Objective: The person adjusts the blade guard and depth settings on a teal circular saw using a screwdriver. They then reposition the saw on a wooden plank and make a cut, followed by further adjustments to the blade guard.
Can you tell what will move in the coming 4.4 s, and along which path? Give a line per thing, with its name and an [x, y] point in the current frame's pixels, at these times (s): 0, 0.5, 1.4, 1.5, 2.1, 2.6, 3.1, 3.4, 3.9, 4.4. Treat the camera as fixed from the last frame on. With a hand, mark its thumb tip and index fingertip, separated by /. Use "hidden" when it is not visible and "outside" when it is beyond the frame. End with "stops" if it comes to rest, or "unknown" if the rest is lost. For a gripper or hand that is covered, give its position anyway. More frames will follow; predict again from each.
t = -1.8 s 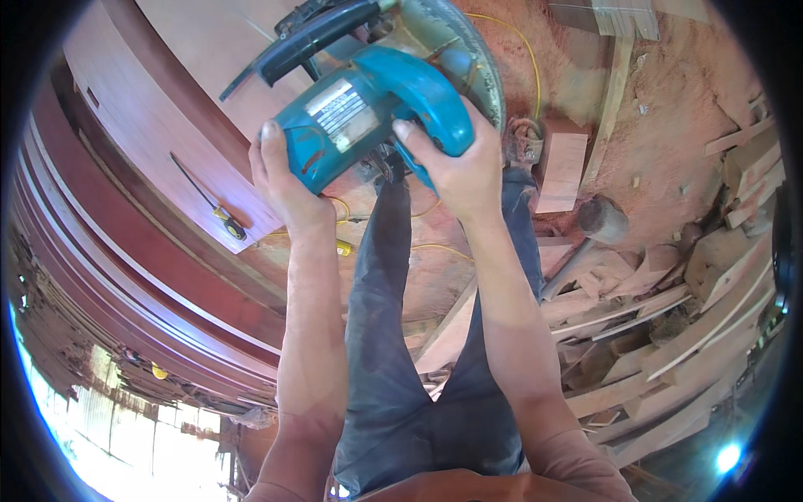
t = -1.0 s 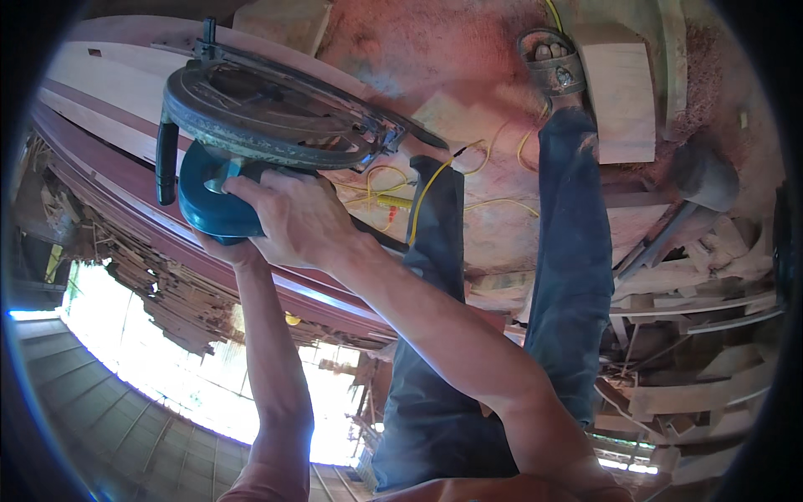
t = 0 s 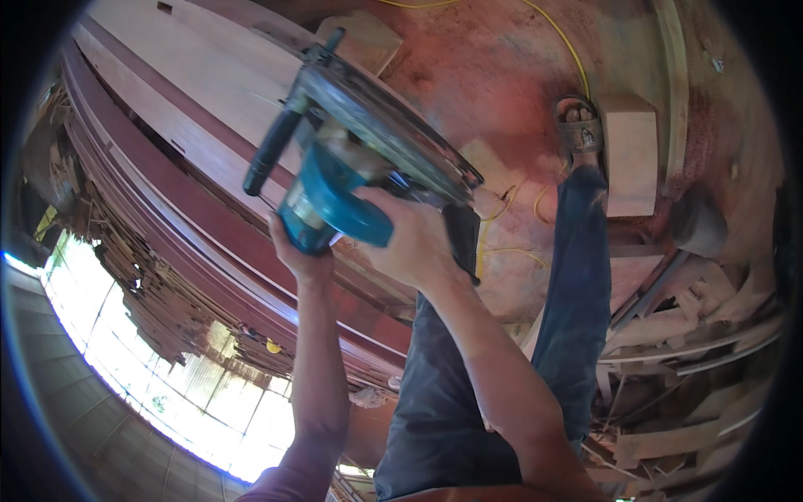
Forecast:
teal circular saw: [349, 157] [449, 231] [449, 271] [451, 279] [474, 293] [488, 294] [485, 291] [479, 287] [469, 283] [465, 281]
left hand: [267, 216]/[297, 193] [387, 289]/[390, 264] [255, 45]/[234, 37] [256, 46]/[233, 39] [260, 44]/[234, 29] [262, 44]/[237, 28] [259, 43]/[233, 28] [260, 43]/[233, 28] [260, 41]/[234, 27] [265, 44]/[236, 36]
right hand: [361, 234]/[358, 195] [479, 320]/[481, 291] [462, 373]/[469, 346] [459, 382]/[468, 353] [474, 390]/[486, 361] [489, 385]/[496, 364] [487, 383]/[492, 359] [484, 382]/[489, 355] [471, 389]/[485, 354] [474, 377]/[484, 357]

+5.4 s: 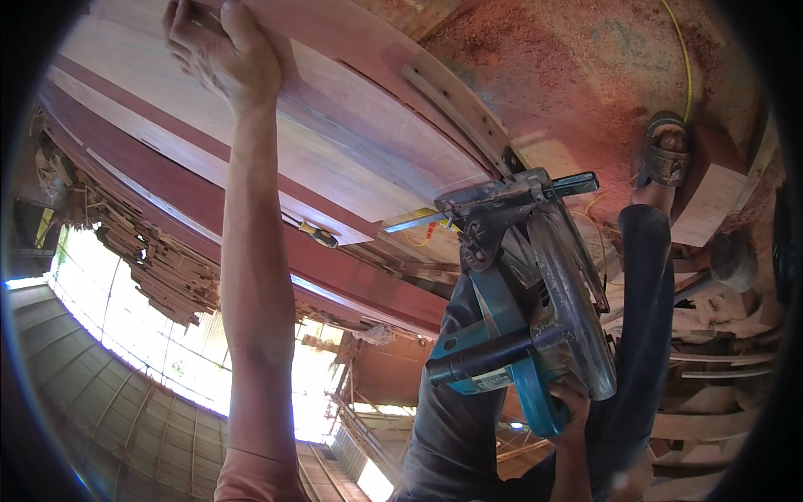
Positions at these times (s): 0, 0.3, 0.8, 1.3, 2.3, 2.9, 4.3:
teal circular saw: [522, 301] [523, 300] [532, 290] [536, 280] [543, 271] [556, 273] [577, 280]
left hand: [238, 2]/outside [236, 1]/outside outside outside [443, 321]/[477, 303] [446, 321]/[485, 301] [500, 366]/[496, 305]
right hand: [526, 408]/[538, 390] [527, 410]/[540, 389] [533, 400]/[545, 379] [539, 392]/[551, 372] [543, 381]/[560, 354] [562, 365]/[570, 354] [584, 368]/[603, 342]

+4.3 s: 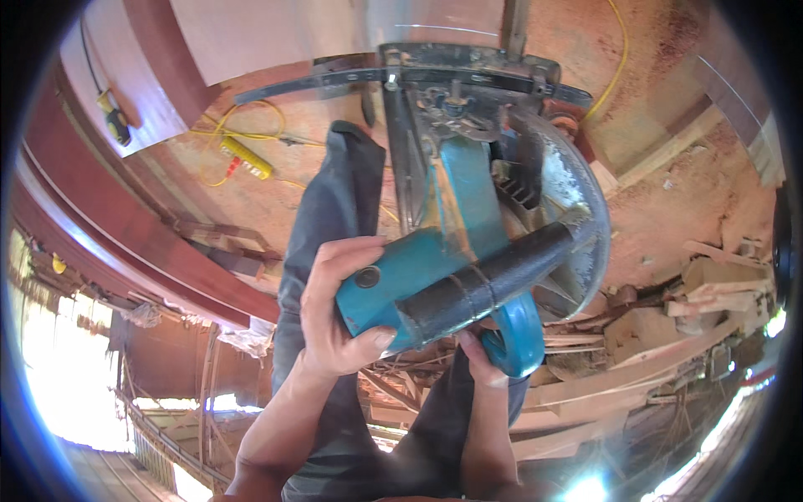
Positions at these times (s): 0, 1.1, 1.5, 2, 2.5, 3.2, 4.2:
teal circular saw: [474, 228] [451, 210] [435, 208] [418, 208] [414, 194] [436, 172] [408, 266]
left hand: [402, 338]/[373, 250] [309, 259]/[359, 234] [283, 259]/[335, 243] [268, 266]/[310, 252] [253, 256]/[294, 240] [211, 236]/[272, 187] [280, 247]/[306, 232]
right hand: [458, 338]/[481, 306] [438, 327]/[450, 313] [427, 332]/[441, 315] [409, 343]/[426, 318] [407, 351]/[423, 309] [420, 317]/[435, 293] [397, 353]/[411, 322]

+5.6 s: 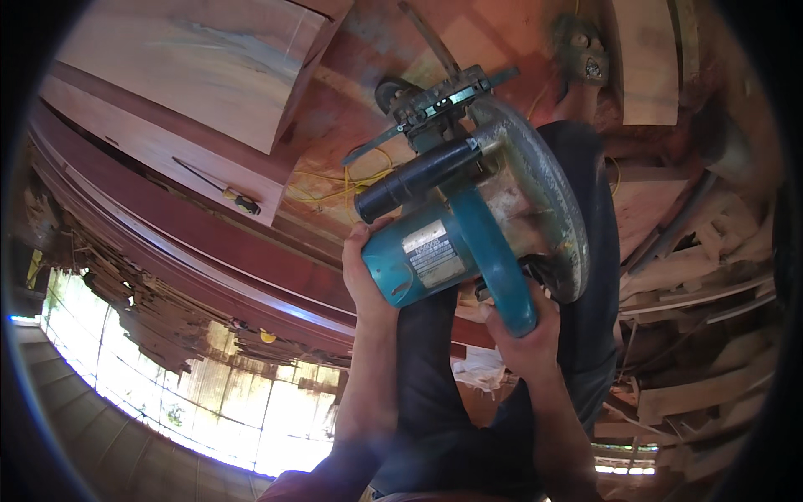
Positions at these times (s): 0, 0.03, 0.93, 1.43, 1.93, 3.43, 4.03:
teal circular saw: [470, 201] [473, 202] [444, 265] [400, 282] [354, 330] [310, 224] [315, 197]
left hand: [355, 229]/[384, 218] [356, 231]/[385, 219] [327, 276]/[360, 295] [376, 383]/[380, 358] [341, 424]/[342, 413] [286, 325]/[280, 296] [299, 292]/[284, 267]
right hand: [485, 307]/[500, 280] [486, 310]/[500, 284] [483, 407]/[471, 375] [485, 370]/[458, 347] [490, 234]/[482, 205] [365, 97]/[355, 95] [369, 86]/[372, 80]

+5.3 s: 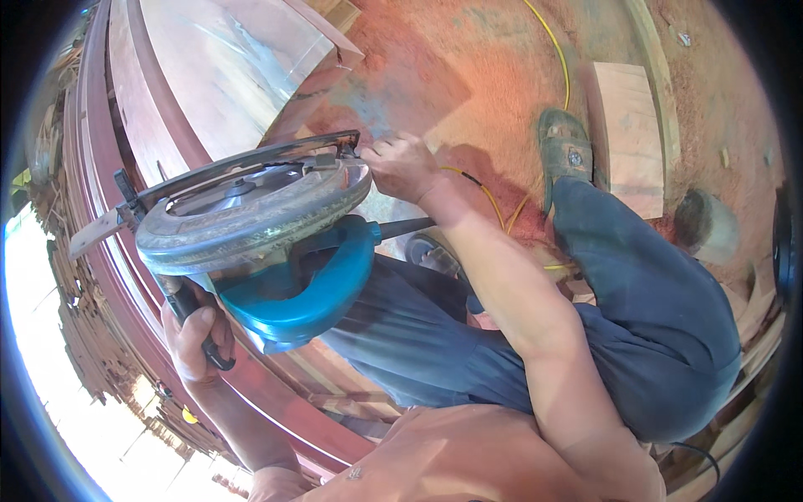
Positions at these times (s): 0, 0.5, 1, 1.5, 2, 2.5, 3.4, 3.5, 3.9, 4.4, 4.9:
teal circular saw: [257, 232] [291, 222] [332, 196] [384, 158] [374, 195] [355, 224] [364, 201] [358, 207] [329, 245] [329, 259] [338, 256]
left hand: [203, 306]/[199, 297] [240, 300]/[239, 294] [313, 329]/[301, 301] [384, 304]/[365, 273] [458, 295]/[436, 268] [472, 292]/[449, 254] [460, 248]/[443, 227] [460, 264]/[443, 240] [455, 301]/[432, 269] [454, 318]/[435, 278] [454, 323]/[443, 274]
right hand: [375, 164]/[373, 160] [396, 159]/[391, 151] [444, 161]/[440, 153] [497, 137]/[493, 129] [340, 218]/[345, 180] [349, 188]/[313, 186] [345, 120]/[332, 105] [357, 123]/[315, 124] [266, 181]/[201, 187] [213, 173]/[198, 152] [229, 159]/[218, 149]

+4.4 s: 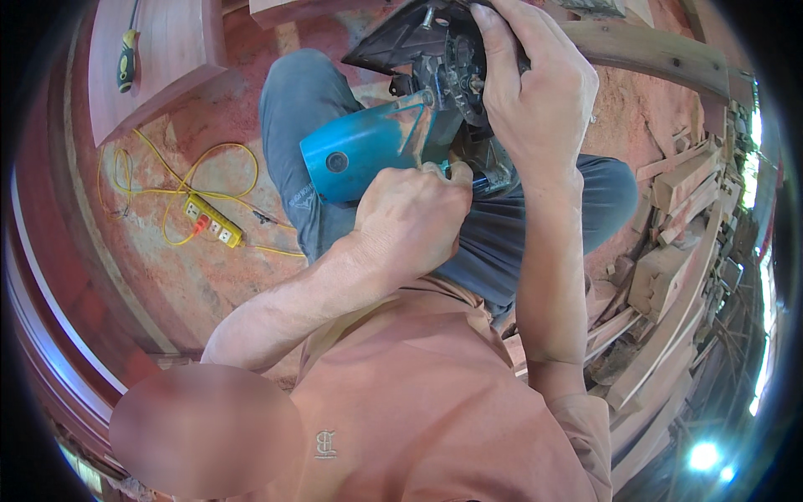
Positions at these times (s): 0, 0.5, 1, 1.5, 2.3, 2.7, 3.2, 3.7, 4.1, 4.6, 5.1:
right hand: [491, 11]/outside [500, 18]/[498, 5] [500, 16]/[497, 2] [488, 86]/[507, 55] [538, 40]/[547, 7] [509, 15]/[503, 2] [514, 10]/outside [484, 9]/outside [483, 4]/outside outside [488, 3]/outside

